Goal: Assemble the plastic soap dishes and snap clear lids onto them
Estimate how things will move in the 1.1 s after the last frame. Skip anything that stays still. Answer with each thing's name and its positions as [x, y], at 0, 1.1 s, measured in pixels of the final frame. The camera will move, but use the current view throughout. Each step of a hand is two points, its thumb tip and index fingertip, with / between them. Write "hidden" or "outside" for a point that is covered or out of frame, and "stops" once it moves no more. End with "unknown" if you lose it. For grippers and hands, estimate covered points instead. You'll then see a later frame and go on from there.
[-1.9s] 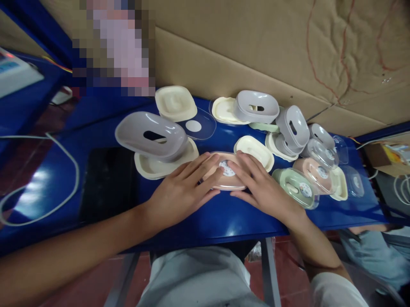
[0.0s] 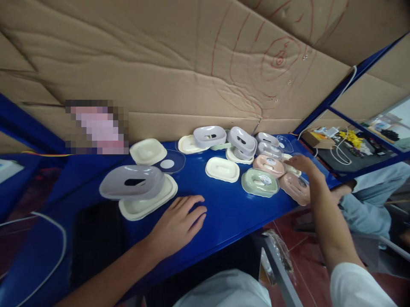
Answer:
cream soap dish base: [290, 165] [202, 191]
left hand: [201, 213]/[205, 213] [159, 190]/[170, 171]
right hand: [287, 149]/[292, 144] [207, 183]/[200, 176]

